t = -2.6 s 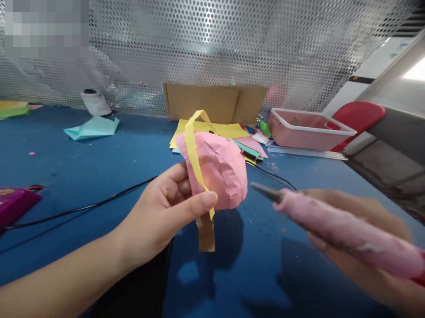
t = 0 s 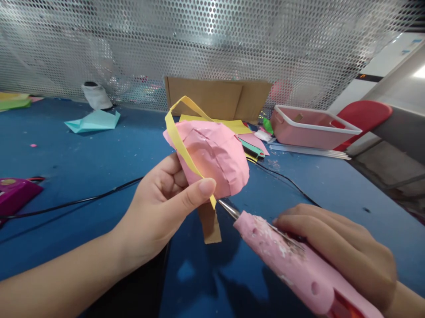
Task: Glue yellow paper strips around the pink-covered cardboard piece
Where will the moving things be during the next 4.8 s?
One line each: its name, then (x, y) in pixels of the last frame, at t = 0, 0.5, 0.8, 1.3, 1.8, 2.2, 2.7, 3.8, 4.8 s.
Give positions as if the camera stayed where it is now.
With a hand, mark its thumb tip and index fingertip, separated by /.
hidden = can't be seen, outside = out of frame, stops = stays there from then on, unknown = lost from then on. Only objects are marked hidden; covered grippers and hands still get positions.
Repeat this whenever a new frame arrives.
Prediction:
pink paper-covered cardboard piece: (212, 159) (208, 161) (197, 153) (206, 154) (230, 170) (234, 174) (232, 176) (227, 175) (216, 165)
yellow paper strip: (174, 134) (168, 133) (168, 126) (241, 151) (277, 183) (284, 187) (282, 186) (273, 180) (258, 159)
pink hot glue gun: (299, 267) (296, 266) (311, 247) (302, 178) (309, 185) (309, 185) (309, 185) (309, 185) (303, 178)
left hand: (214, 180)/(215, 159) (214, 181)/(211, 158) (206, 174)/(203, 152) (221, 208)/(214, 200) (221, 224)/(227, 223) (226, 231)/(232, 231) (226, 241)/(231, 234) (223, 235)/(234, 219) (219, 219)/(220, 193)
right hand: (294, 242)/(278, 233) (288, 248)/(278, 239) (305, 235)/(295, 214) (314, 182)/(306, 177) (246, 234)/(228, 231) (252, 235)/(236, 234) (254, 238)/(239, 236) (249, 231)/(240, 232) (315, 183)/(301, 176)

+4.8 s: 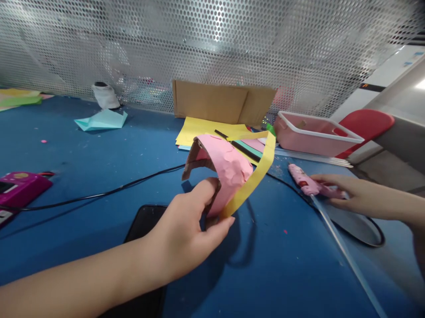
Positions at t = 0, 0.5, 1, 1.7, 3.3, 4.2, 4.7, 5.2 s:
pink paper-covered cardboard piece: (224, 166) (216, 163) (215, 158) (212, 158) (226, 165) (236, 166) (238, 163) (234, 158)
yellow paper strip: (266, 162) (254, 149) (265, 159) (264, 161) (216, 144) (223, 147) (198, 141) (193, 136)
pink hot glue gun: (307, 183) (364, 161) (309, 253) (283, 257) hidden (345, 255) (347, 267) (350, 268)
left hand: (226, 218)/(227, 193) (229, 213)/(226, 184) (212, 207)/(216, 202) (206, 207)/(215, 204) (240, 209)/(233, 168) (244, 216)/(241, 177) (237, 199)/(237, 159) (241, 186)/(230, 155)
right hand: (318, 189)/(304, 181) (328, 170)/(324, 157) (296, 231)/(287, 225) (288, 260)/(285, 241) unknown

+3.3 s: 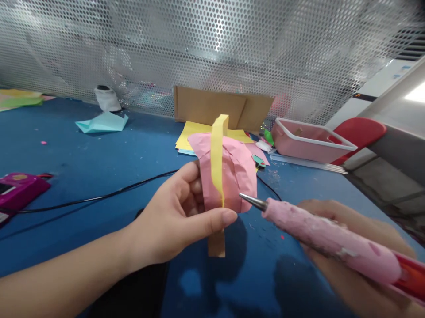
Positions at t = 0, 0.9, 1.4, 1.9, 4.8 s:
pink paper-covered cardboard piece: (226, 172) (234, 173) (237, 171) (233, 166) (216, 161)
yellow paper strip: (216, 152) (223, 155) (200, 150) (196, 146) (181, 144)
pink hot glue gun: hidden (335, 257) (335, 267) (338, 268) (360, 178)
left hand: (238, 214)/(232, 175) (241, 221)/(239, 184) (236, 205)/(235, 167) (239, 193)/(229, 163) (227, 181)/(215, 159)

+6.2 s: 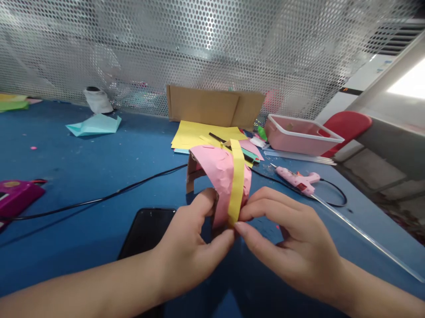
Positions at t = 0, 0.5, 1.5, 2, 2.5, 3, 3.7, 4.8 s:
pink paper-covered cardboard piece: (222, 178) (226, 178) (225, 170) (219, 172) (218, 171) (221, 170) (221, 172) (220, 174)
yellow paper strip: (238, 172) (255, 176) (263, 172) (261, 173) (261, 172) (260, 171) (258, 171) (254, 171)
left hand: (232, 228)/(231, 219) (233, 226)/(237, 221) (229, 221)/(243, 207) (228, 216)/(239, 209) (226, 217)/(230, 218) (223, 218)/(231, 222) (224, 221)/(231, 221) (227, 220)/(232, 223)
right hand: (241, 223)/(237, 227) (245, 221)/(250, 237) (244, 213)/(248, 228) (243, 212)/(247, 229) (242, 213)/(247, 227) (241, 213)/(245, 228) (241, 213)/(246, 230) (240, 216)/(247, 232)

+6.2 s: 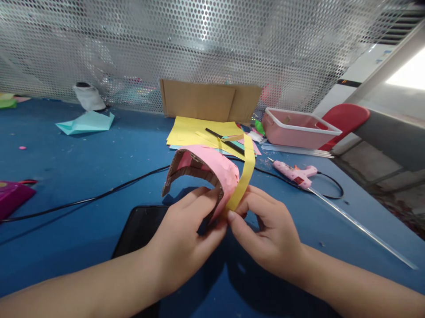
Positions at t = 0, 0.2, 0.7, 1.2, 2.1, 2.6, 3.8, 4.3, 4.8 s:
pink paper-covered cardboard piece: (212, 171) (213, 171) (207, 167) (207, 167) (209, 173) (209, 172) (208, 154) (210, 142) (249, 171)
yellow paper strip: (249, 166) (249, 166) (226, 154) (237, 157) (242, 161) (242, 161) (215, 134) (226, 122) (274, 148)
left hand: (220, 216)/(221, 222) (220, 216)/(219, 223) (234, 209)/(224, 197) (236, 208)/(241, 195) (233, 210)/(241, 192) (234, 209)/(240, 199) (220, 173)/(224, 152) (225, 154)/(230, 132) (280, 210)/(289, 179)
right hand: (233, 212)/(239, 229) (232, 213)/(239, 230) (244, 203)/(241, 212) (242, 221)/(238, 225) (246, 220)/(255, 237) (246, 216)/(254, 234) (265, 193)/(261, 216) (229, 210)/(220, 198) unknown

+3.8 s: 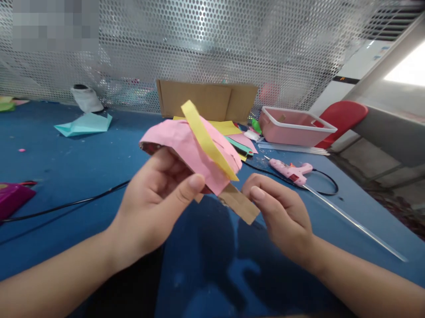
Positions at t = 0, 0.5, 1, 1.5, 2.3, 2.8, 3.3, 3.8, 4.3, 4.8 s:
pink paper-covered cardboard piece: (196, 154) (197, 142) (232, 168) (225, 183) (220, 166) (206, 160) (207, 167) (211, 188) (211, 186) (214, 186)
yellow paper strip: (203, 134) (211, 123) (254, 146) (251, 169) (239, 143) (210, 143) (191, 154) (208, 169) (207, 167) (211, 168)
left hand: (208, 171)/(211, 151) (211, 153)/(216, 133) (260, 204)/(267, 175) (254, 226)/(252, 206) (262, 192)/(259, 169) (241, 163)/(242, 153) unknown
right hand: (252, 189)/(250, 212) (221, 207)/(213, 195) unknown

